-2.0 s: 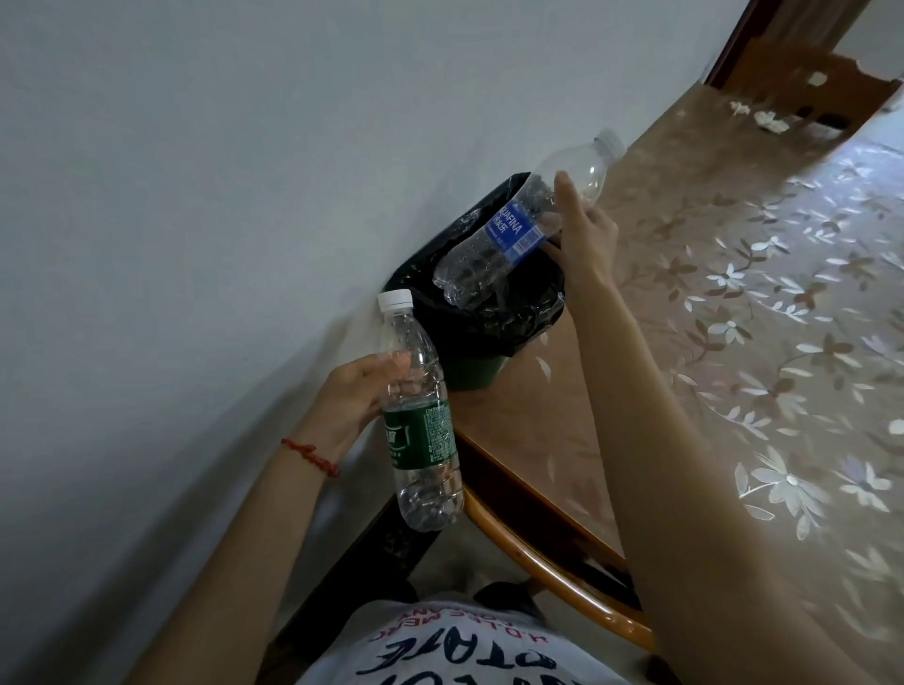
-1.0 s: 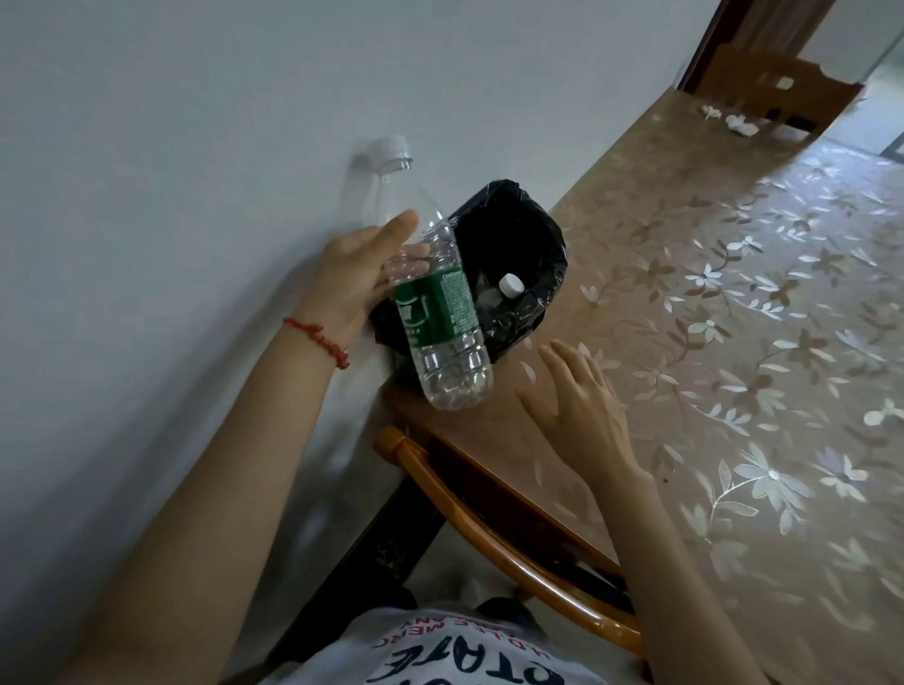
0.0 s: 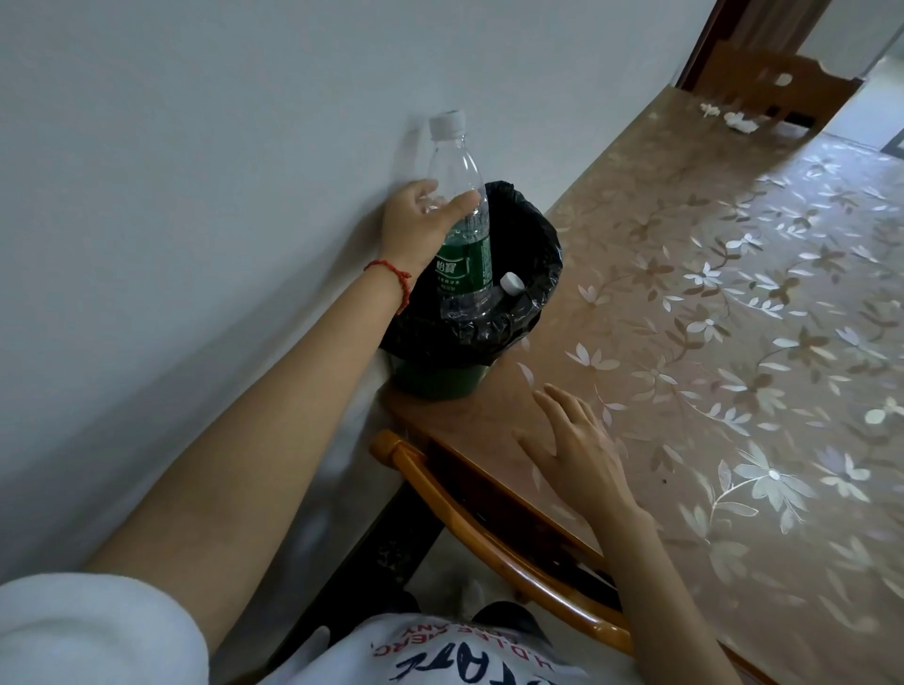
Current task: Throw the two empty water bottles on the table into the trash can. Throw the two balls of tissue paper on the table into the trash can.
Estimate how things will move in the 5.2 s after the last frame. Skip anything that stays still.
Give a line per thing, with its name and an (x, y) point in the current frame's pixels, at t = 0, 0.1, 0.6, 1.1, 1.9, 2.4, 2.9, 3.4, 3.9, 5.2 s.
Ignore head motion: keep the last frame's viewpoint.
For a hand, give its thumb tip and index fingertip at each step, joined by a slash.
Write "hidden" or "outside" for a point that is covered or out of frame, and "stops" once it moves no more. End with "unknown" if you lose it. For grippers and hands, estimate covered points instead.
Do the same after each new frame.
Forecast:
clear water bottle with green label: (460, 229) (457, 234) (474, 277) (474, 277) (474, 277) hidden hidden hidden hidden hidden
left hand: (476, 197)/(437, 188) (476, 205)/(434, 195) (470, 242)/(445, 228) (500, 438)/(488, 380) (603, 521)/(610, 454) outside outside outside outside outside
right hand: (514, 429)/(533, 388) (513, 429)/(532, 389) (511, 436)/(530, 394) (522, 455)/(543, 412) (678, 573)/(722, 540) outside outside outside unknown

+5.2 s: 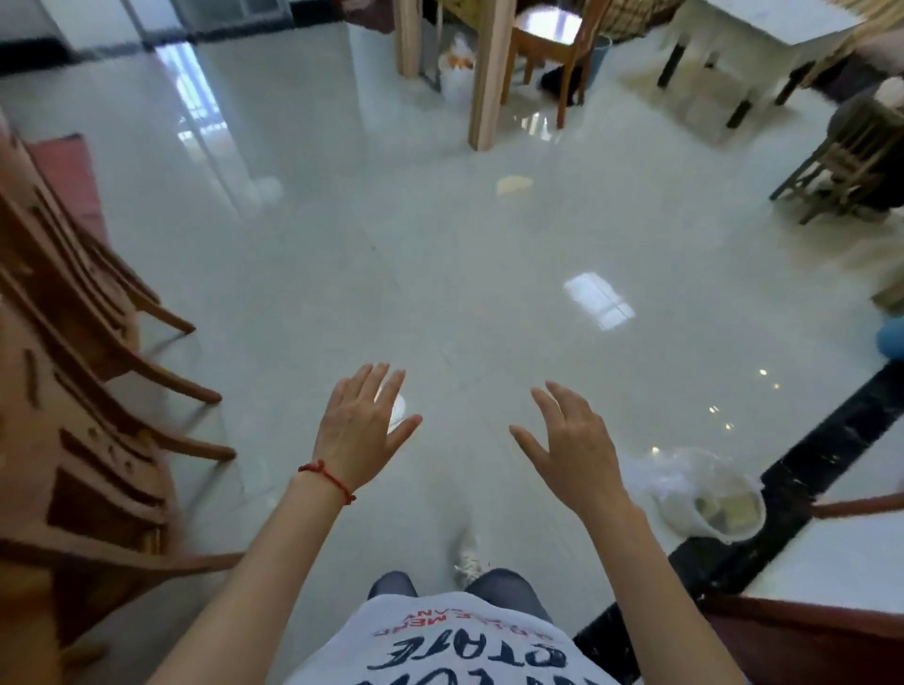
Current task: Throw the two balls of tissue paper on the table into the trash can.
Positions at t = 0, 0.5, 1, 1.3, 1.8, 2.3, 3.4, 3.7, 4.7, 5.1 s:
left hand: (420, 415)/(392, 389) (343, 345)/(306, 341) (268, 229)/(239, 214) (252, 166)/(227, 153) (234, 73)/(210, 62) (192, 9)/(171, 6) outside outside outside outside
right hand: (517, 429)/(539, 394) (432, 326)/(436, 294) (348, 213)/(357, 195) (324, 154)/(333, 140) (291, 54)/(297, 48) outside outside outside outside outside

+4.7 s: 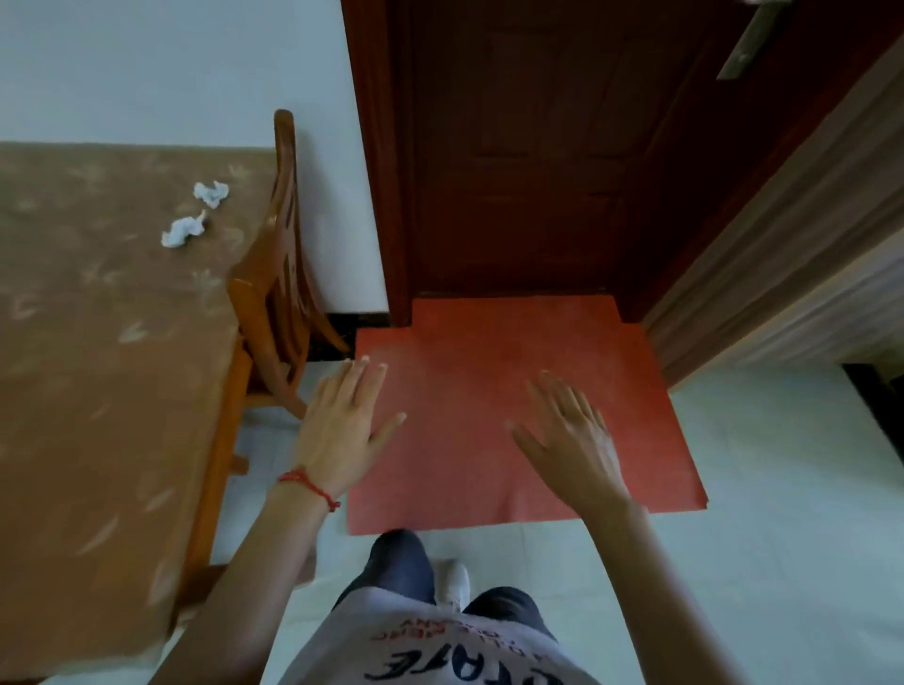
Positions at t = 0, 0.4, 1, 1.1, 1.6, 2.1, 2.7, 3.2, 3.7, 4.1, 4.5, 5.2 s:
larger crumpled white tissue: (184, 230) (184, 230) (184, 230) (184, 230) (184, 230) (184, 230) (184, 230) (189, 225) (210, 221) (202, 217) (183, 225) (175, 240)
left hand: (408, 403)/(377, 370) (404, 256)/(379, 253) (376, 145)/(351, 152) (370, 143)/(345, 141) (319, 131)/(283, 130) (248, 176)/(205, 177) (182, 193)/(159, 204) (184, 212)/(175, 234) (196, 218)/(190, 226) (189, 220)/(185, 224) (174, 232)/(165, 228) (166, 248)/(157, 245)
right hand: (508, 423)/(529, 380) (471, 281)/(485, 255) (421, 155)/(429, 135) (416, 143)/(419, 123) (355, 113)/(342, 101) (273, 127)/(253, 115) (206, 146)/(190, 139) (197, 144)/(183, 140) (201, 142)/(188, 138) (191, 155)/(184, 156) (203, 194)/(192, 191) (192, 197)/(193, 199)

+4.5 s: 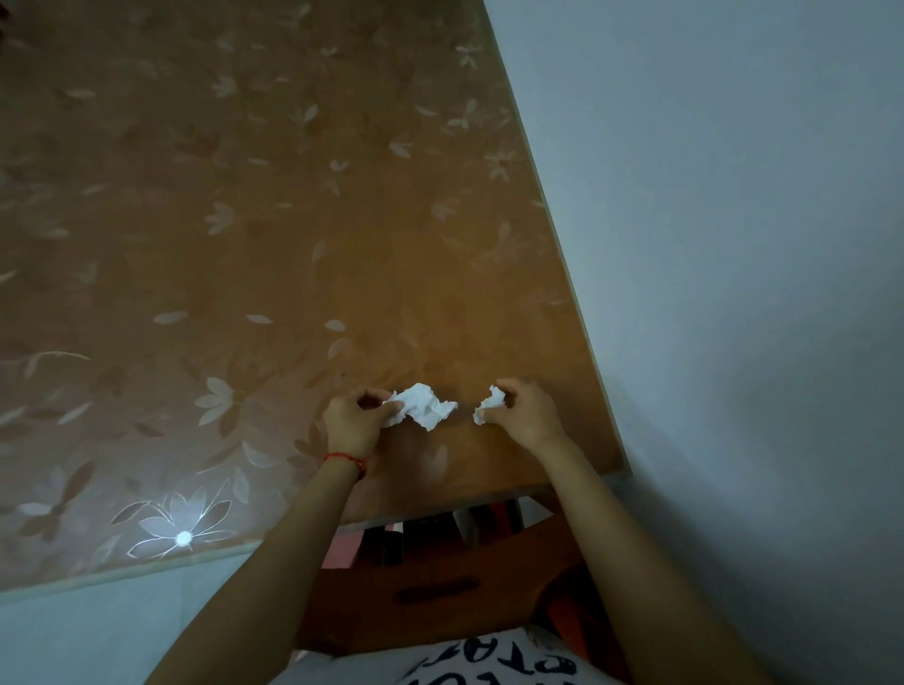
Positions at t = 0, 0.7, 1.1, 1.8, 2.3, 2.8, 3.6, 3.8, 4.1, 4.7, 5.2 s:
larger crumpled white tissue: (421, 405) (389, 410) (353, 418) (163, 562) outside outside outside outside outside outside outside
smaller crumpled white tissue: (490, 404) (480, 410) (453, 409) (314, 470) outside outside outside outside outside outside outside
left hand: (401, 404)/(394, 399) (367, 411)/(358, 406) (327, 419)/(315, 421) (123, 602)/(106, 605) outside outside outside outside outside outside outside
right hand: (476, 414)/(494, 383) (470, 399)/(474, 395) (442, 404)/(442, 397) (284, 479)/(289, 459) outside outside outside outside outside outside outside

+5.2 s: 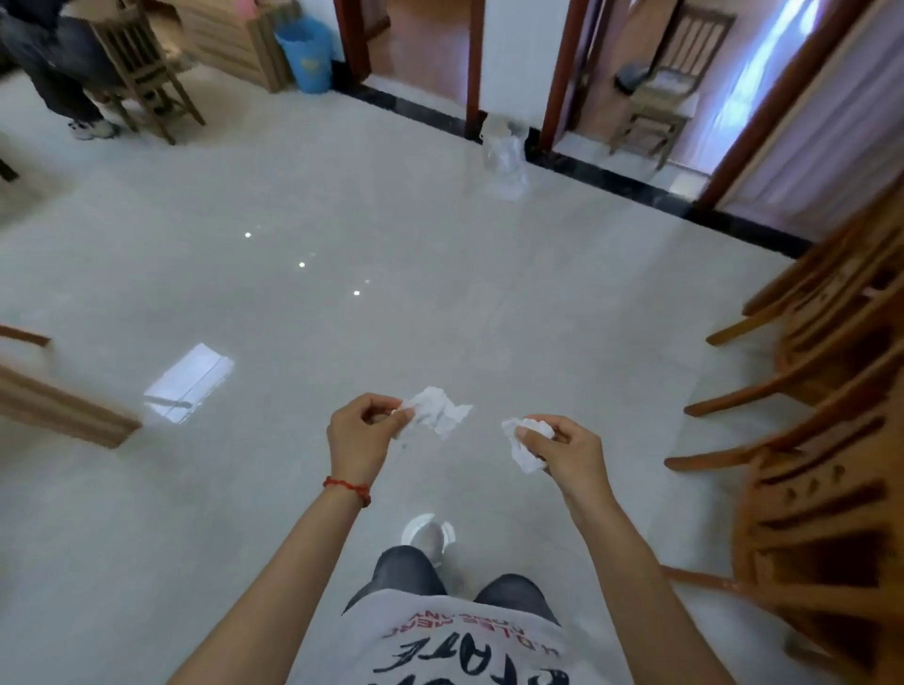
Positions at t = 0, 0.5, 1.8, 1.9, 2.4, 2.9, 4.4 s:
larger crumpled white tissue: (435, 411) (500, 338) (649, 91) (657, 81) (703, 36) (739, 9) outside
smaller crumpled white tissue: (527, 441) (579, 392) (706, 115) (712, 104) (753, 52) (778, 23) outside
left hand: (409, 412)/(402, 408) (479, 331)/(475, 325) (636, 87)/(635, 81) (643, 77)/(641, 73) (691, 32)/(690, 28) (729, 5)/(728, 1) outside
right hand: (517, 432)/(520, 422) (574, 378)/(584, 371) (704, 106)/(711, 105) (710, 96)/(717, 94) (749, 45)/(754, 44) (778, 15)/(780, 19) outside

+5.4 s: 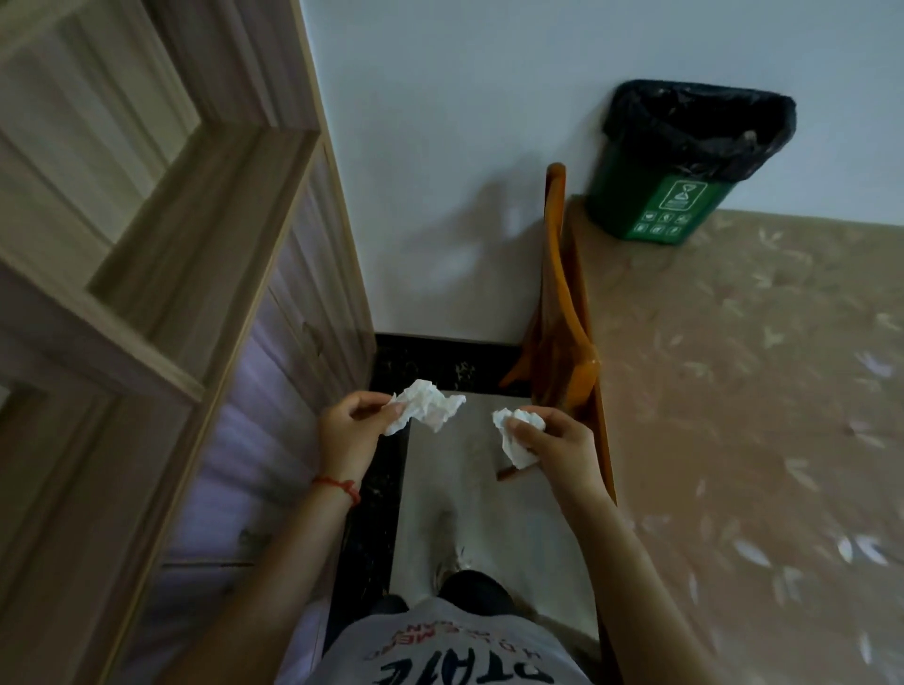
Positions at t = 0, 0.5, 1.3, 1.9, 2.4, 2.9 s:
larger crumpled white tissue: (425, 405) (430, 273) (481, 168) (579, 164) (607, 153) (610, 153)
smaller crumpled white tissue: (518, 435) (504, 288) (524, 173) (614, 188) (661, 167) (705, 112)
left hand: (399, 405)/(393, 399) (407, 271)/(403, 266) (462, 167)/(459, 155) (564, 157)/(562, 148) (596, 148)/(596, 134) (600, 147)/(600, 134)
right hand: (508, 419)/(511, 415) (495, 273)/(498, 273) (520, 160)/(522, 161) (615, 175)/(619, 180) (664, 154)/(666, 160) (712, 93)/(728, 102)

